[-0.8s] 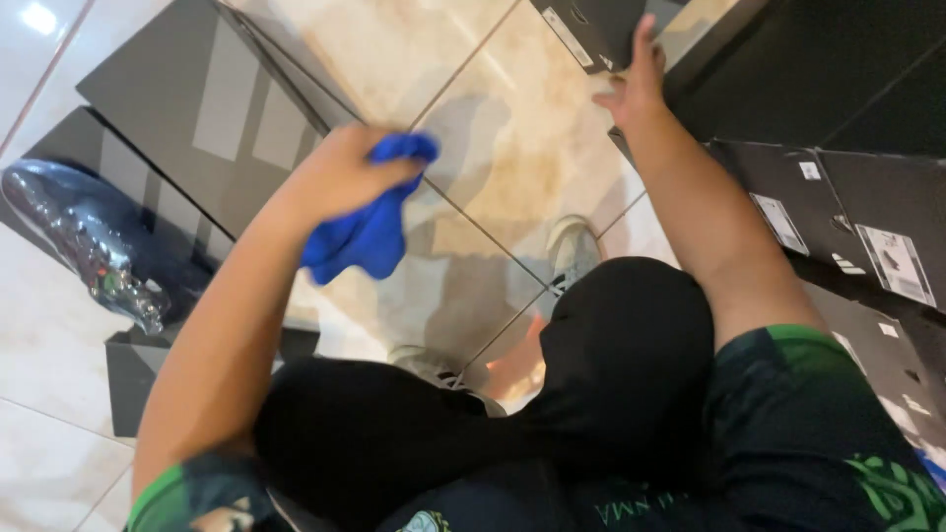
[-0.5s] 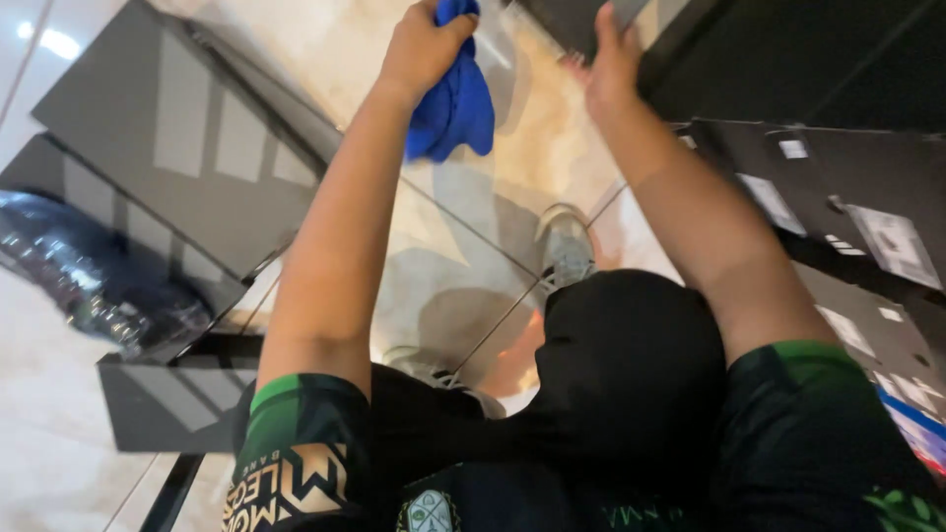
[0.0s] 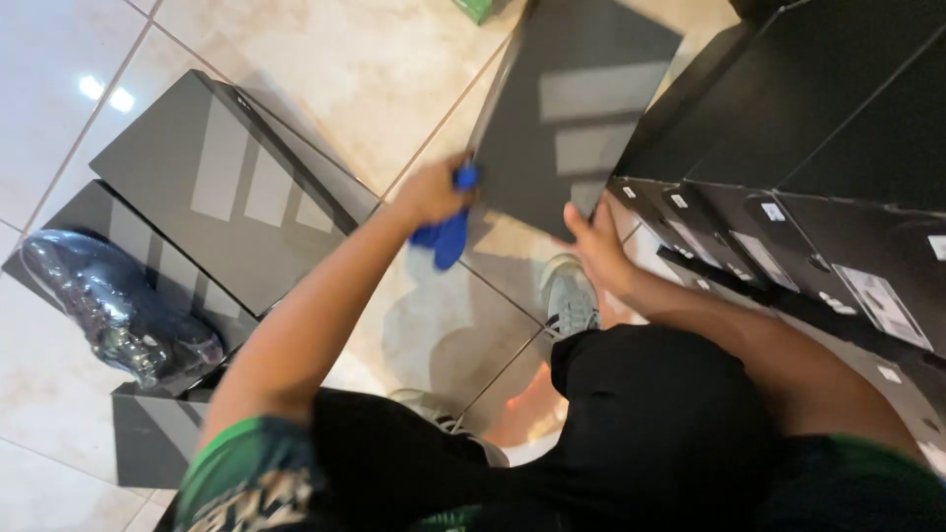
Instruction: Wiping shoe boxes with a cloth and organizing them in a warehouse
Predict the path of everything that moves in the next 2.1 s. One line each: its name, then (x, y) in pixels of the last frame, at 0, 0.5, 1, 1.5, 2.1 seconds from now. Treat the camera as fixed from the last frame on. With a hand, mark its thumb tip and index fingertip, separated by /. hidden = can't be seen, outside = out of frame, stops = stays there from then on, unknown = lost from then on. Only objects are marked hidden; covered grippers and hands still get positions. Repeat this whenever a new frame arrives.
blue cloth: (446, 225) (396, 334) (370, 205) (384, 133) (324, 186)
dark gray shoe box with three stripes: (569, 111) (443, 169) (423, 169) stops
left hand: (483, 194)/(472, 156) (420, 297)/(402, 277) (322, 173)/(318, 135) (413, 262)/(403, 221) (425, 279)/(422, 239)
right hand: (567, 204)/(584, 187) (517, 240)/(519, 210) (415, 177)/(386, 113) (382, 142)/(355, 115) (350, 228)/(326, 222)

